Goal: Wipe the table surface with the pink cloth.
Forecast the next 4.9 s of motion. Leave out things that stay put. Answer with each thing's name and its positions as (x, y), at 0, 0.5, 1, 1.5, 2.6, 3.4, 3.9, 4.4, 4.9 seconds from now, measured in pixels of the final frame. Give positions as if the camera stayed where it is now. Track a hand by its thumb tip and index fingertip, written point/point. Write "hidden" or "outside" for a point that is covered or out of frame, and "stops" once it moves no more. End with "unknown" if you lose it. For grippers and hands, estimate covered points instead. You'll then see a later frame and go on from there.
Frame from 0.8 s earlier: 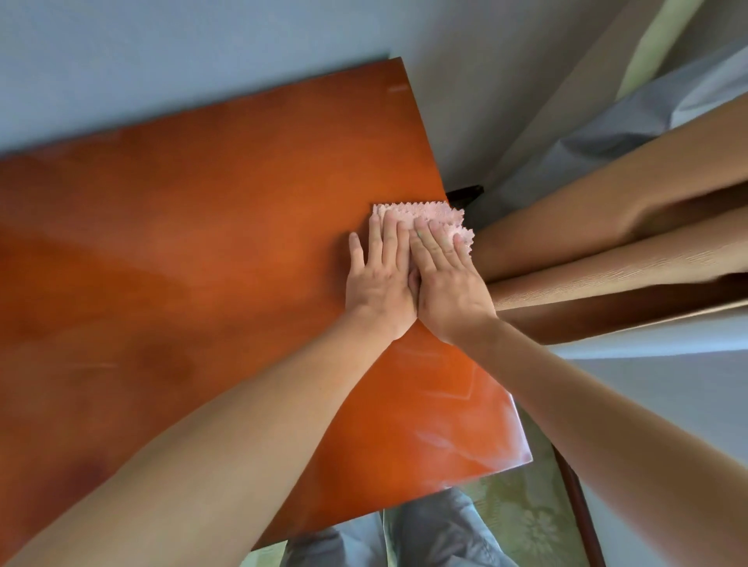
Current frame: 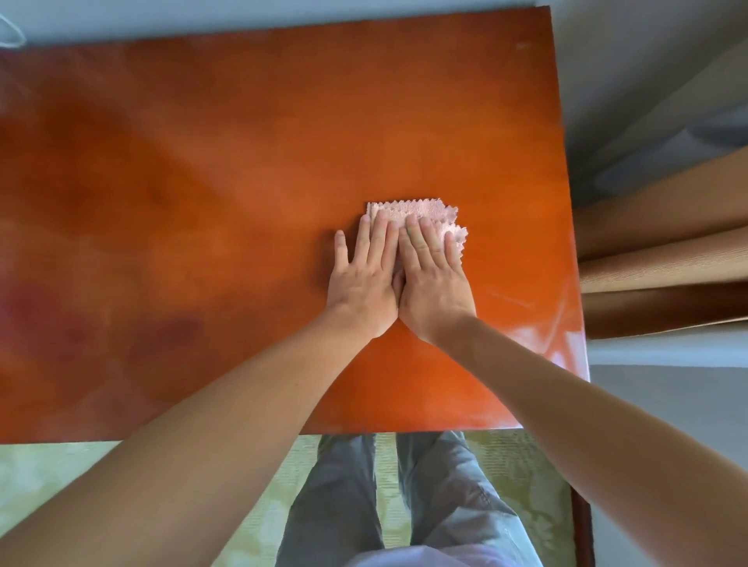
pink cloth with zigzag edges: (415, 231) (316, 290) (366, 310) (489, 299) (404, 376) (554, 382) (535, 369) (305, 339) (115, 353)
left hand: (400, 263)/(387, 217) (311, 327)/(287, 283) (358, 346)/(339, 298) (473, 329)/(466, 279) (385, 405)/(377, 355) (540, 411)/(531, 360) (517, 399)/(510, 346) (295, 371)/(279, 323) (113, 387)/(83, 346)
right hand: (401, 267)/(407, 222) (306, 330)/(310, 286) (356, 351)/(359, 305) (472, 336)/(481, 295) (382, 417)/(394, 365) (536, 418)/(548, 373) (511, 405)/(525, 357) (298, 376)/(305, 330) (117, 390)/(117, 345)

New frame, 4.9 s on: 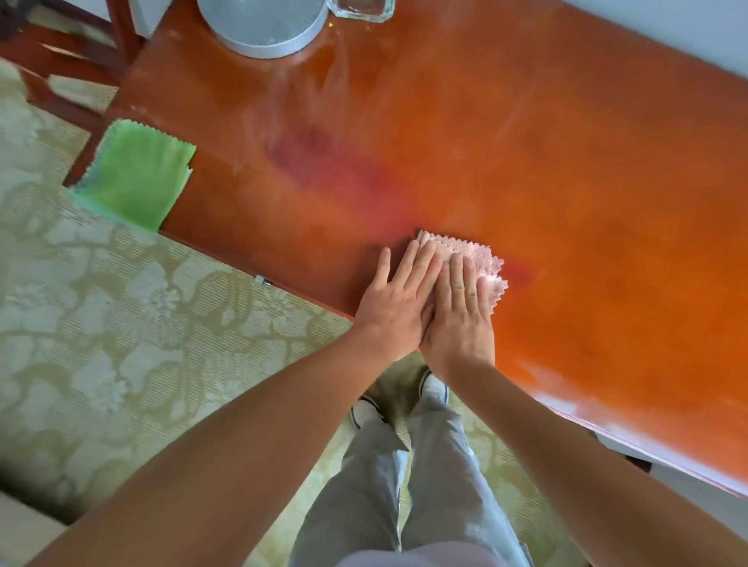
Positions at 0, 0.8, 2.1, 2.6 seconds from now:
pink cloth with zigzag edges: (457, 267) (318, 146) (393, 128) (255, 87)
left hand: (437, 295)/(435, 246) (302, 180)/(292, 128) (372, 152)/(378, 106) (234, 112)/(237, 62)
right hand: (432, 299)/(451, 259) (299, 174)/(311, 138) (369, 158)/(391, 122) (230, 117)/(251, 78)

